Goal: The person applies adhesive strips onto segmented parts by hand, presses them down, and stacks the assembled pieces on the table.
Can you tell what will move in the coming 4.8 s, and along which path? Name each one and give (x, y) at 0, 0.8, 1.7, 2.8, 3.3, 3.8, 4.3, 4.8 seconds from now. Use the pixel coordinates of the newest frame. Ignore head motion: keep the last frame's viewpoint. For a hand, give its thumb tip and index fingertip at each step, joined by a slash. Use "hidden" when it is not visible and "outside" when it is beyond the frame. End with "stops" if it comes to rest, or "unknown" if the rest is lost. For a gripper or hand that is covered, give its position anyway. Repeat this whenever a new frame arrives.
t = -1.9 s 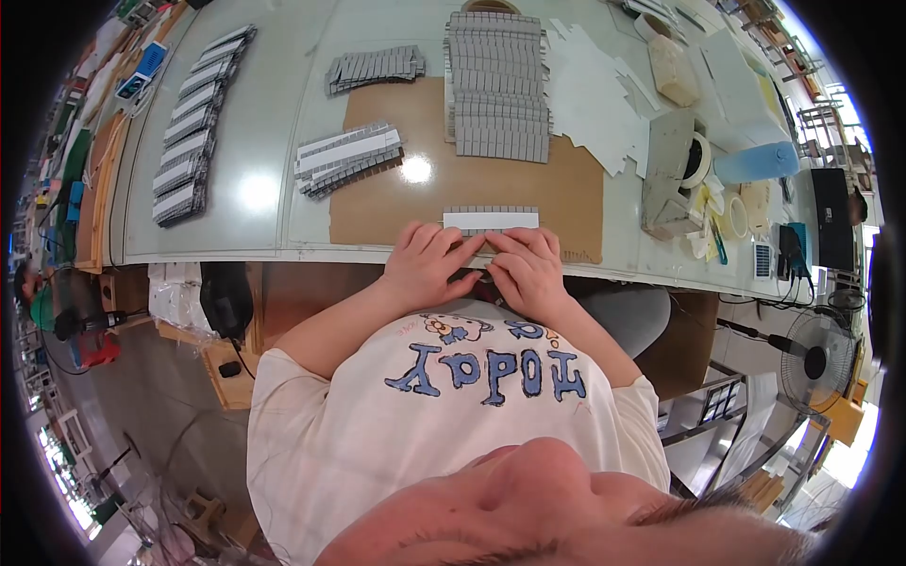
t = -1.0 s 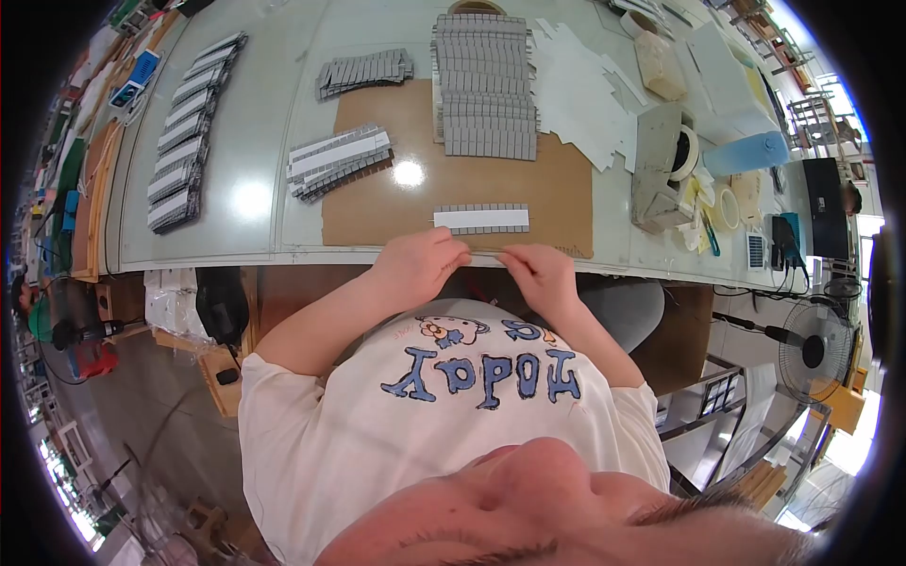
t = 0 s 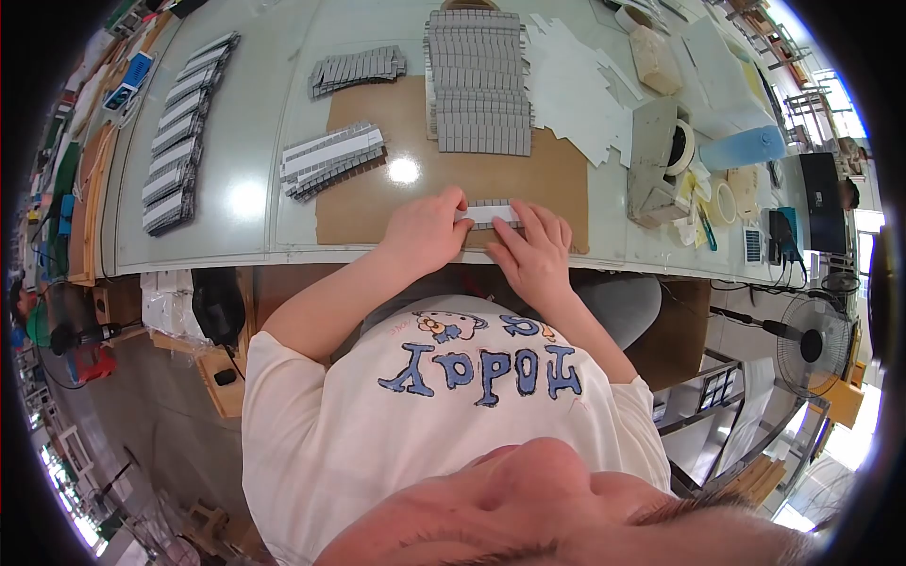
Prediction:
gray segmented strip with white band: (480, 214) (474, 215) (431, 234) (333, 153) stops
gray segmented strip: (484, 141) (484, 141) (484, 141) (493, 155) (503, 188) (489, 198) (480, 205) (480, 205)
white paper strip: hidden hidden hidden hidden (608, 149) (575, 188) (553, 209) (475, 203)
left hand: (468, 223)/(456, 210) (420, 258)/(421, 226) (403, 281)/(410, 273) (420, 214)/(406, 207) (465, 260)/(471, 211) (450, 263)/(451, 218) (441, 263)/(442, 223) (442, 262)/(442, 224)
right hand: (505, 239)/(513, 216) (500, 251)/(507, 222) (468, 275)/(471, 238) (557, 178)/(554, 169) (574, 186)/(594, 163) (561, 256)/(574, 228) (586, 227)/(596, 212) (518, 195)/(522, 195)

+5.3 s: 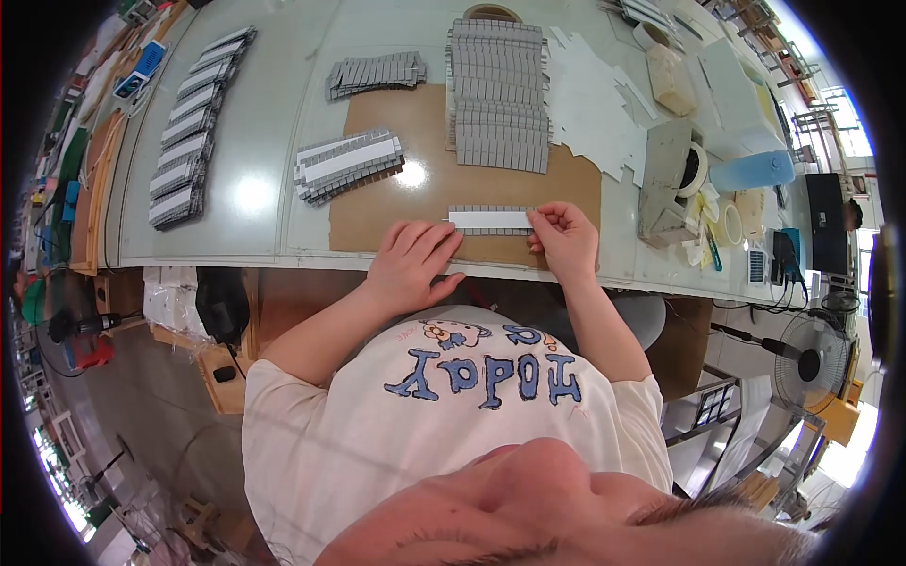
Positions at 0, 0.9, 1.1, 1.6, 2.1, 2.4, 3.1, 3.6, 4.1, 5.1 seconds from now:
left hand: (455, 274)/(458, 236) (453, 274)/(459, 237) (452, 274)/(459, 238) (470, 284)/(476, 253) (477, 264)/(475, 260) (491, 231)/(487, 223) (488, 228)/(471, 223) (433, 237)/(419, 229) (457, 282)/(461, 233) (455, 284)/(453, 243)

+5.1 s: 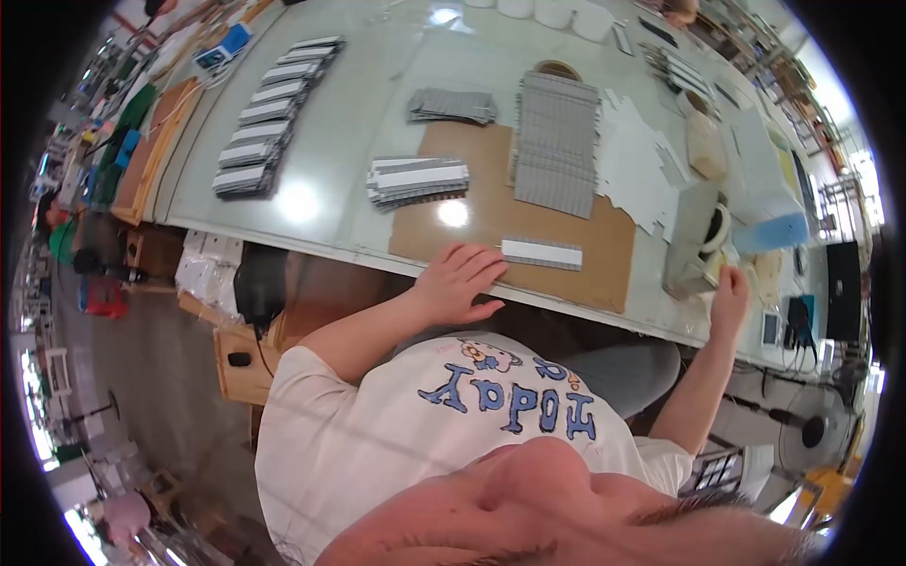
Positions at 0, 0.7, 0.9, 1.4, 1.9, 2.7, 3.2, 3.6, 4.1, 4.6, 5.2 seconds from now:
gray segmented strip: (542, 253) (542, 253) (542, 253) (541, 251) (541, 252) (503, 260) (424, 175) stops
white paper strip: (542, 253) (542, 253) (542, 253) (541, 251) (541, 252) (503, 260) (424, 175) stops
gray segmented strip: (552, 198) (552, 198) (552, 198) (552, 198) (552, 198) (552, 198) (552, 198) (574, 203) (635, 188) (635, 188) (559, 241)
white paper strip: hidden hidden hidden hidden hidden hidden hidden hidden (605, 174) (612, 219) (639, 278)
left hand: (497, 302)/(502, 264) (496, 298)/(504, 264) (498, 299)/(507, 263) (494, 301)/(505, 262) (494, 301)/(506, 262) (460, 297)/(466, 303) (403, 179)/(400, 191) (529, 236)/(540, 209) (648, 443)/(646, 460) (567, 359)/(571, 323) (514, 290)/(525, 253)
right hand: (722, 267)/(721, 272) (635, 299)/(638, 297) (572, 286)/(570, 281) (533, 268)/(513, 260) (529, 271)/(513, 262) (532, 299)/(537, 268) (596, 216)/(599, 214) (601, 235)/(601, 230) (605, 213)/(610, 191) (616, 271)/(619, 255) (637, 315)/(643, 306)

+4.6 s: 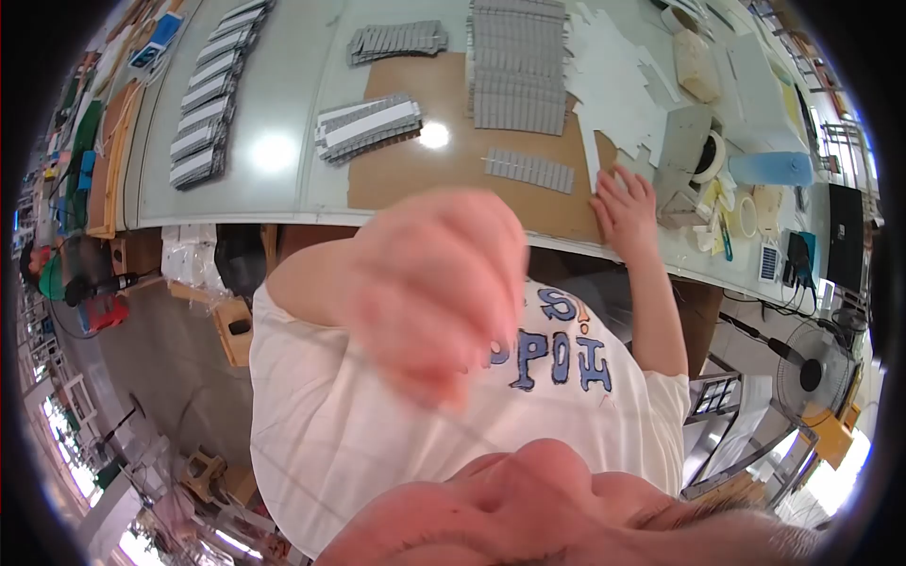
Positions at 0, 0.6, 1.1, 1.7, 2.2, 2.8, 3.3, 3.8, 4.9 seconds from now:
white paper strip: (589, 144) (624, 208) (530, 241) (531, 240) (547, 226) (527, 174) stops
left hand: (484, 380)/(489, 338) (483, 230)/(490, 190) (513, 238)/(524, 196) (515, 239)/(525, 195) (478, 226)/(482, 197) stops
right hand: (597, 201)/(599, 184) (621, 250)/(626, 242) (541, 219)/(546, 214) (542, 218)/(547, 214) (570, 212)/(572, 201) (568, 174)/(570, 171) (556, 175)/(560, 172) (557, 175)/(561, 171) (713, 232)/(712, 233)

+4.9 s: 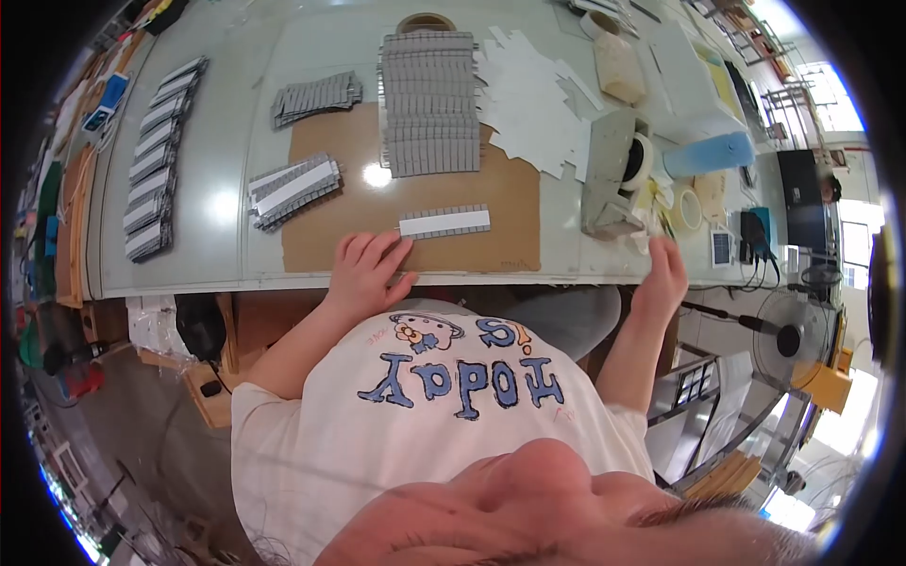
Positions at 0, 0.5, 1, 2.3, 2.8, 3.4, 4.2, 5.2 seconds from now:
left hand: (407, 272)/(406, 243) (463, 280)/(470, 243) (476, 282)/(480, 234) (442, 259)/(442, 256) (441, 231)/(429, 225) (441, 232)/(425, 229) (409, 282)/(410, 239) (406, 285)/(402, 249)
right hand: (647, 238)/(647, 238) (509, 266)/(513, 262) (492, 260)/(498, 254) (482, 248)/(483, 248) (477, 225)/(485, 230) (482, 252)/(493, 227) (443, 263)/(440, 231) (642, 218)/(645, 219)

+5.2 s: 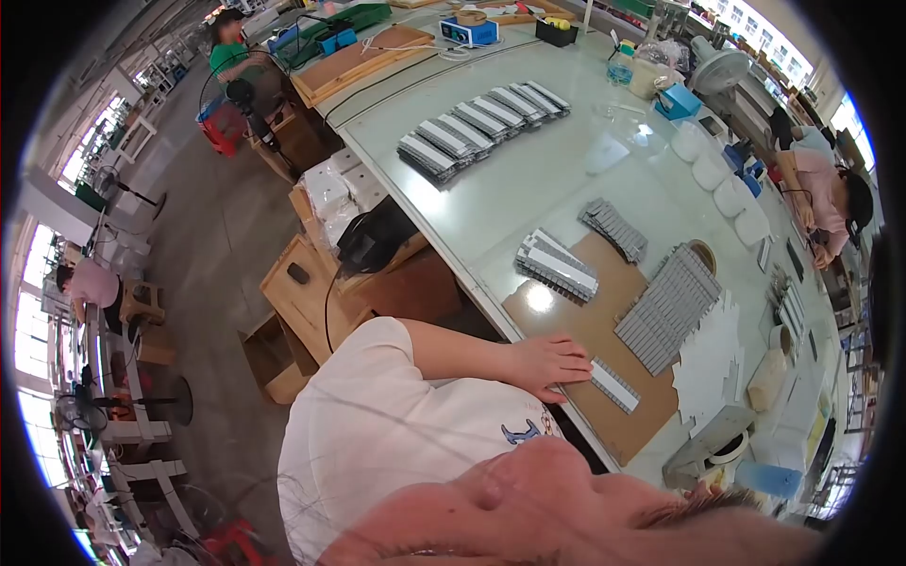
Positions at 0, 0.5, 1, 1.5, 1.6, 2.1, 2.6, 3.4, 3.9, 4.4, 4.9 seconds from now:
gray segmented strip: (613, 385) (613, 385) (616, 385) (616, 385) (617, 384) (608, 384) (563, 332) (575, 267) stops
white paper strip: (613, 385) (613, 385) (616, 385) (616, 385) (617, 384) (608, 384) (563, 332) (575, 267) stops
gray segmented strip: (643, 344) (643, 344) (643, 344) (643, 344) (643, 344) (643, 344) (643, 344) (643, 344) (614, 382) stops
white paper strip: hidden hidden hidden hidden hidden hidden hidden (709, 413) (676, 430) (665, 434) (665, 434)
left hand: (561, 398)/(586, 376) (561, 397)/(583, 375) (563, 397)/(578, 375) (564, 398)/(592, 371) (565, 398)/(592, 371) (553, 388)/(566, 375) (539, 328)/(534, 337) (588, 397)/(616, 372) (566, 397)/(594, 375) (574, 413)/(606, 387) (574, 413)/(605, 385)
right hand: (704, 486)/(704, 488) (639, 464)/(641, 462) (604, 393)/(592, 381) (598, 392)/(592, 381) (596, 394)/(600, 381) (600, 417)/(621, 403) (659, 382)/(666, 377) (677, 418)/(695, 423) (623, 455)/(648, 449) (597, 411)/(616, 395) (595, 410)/(612, 391)

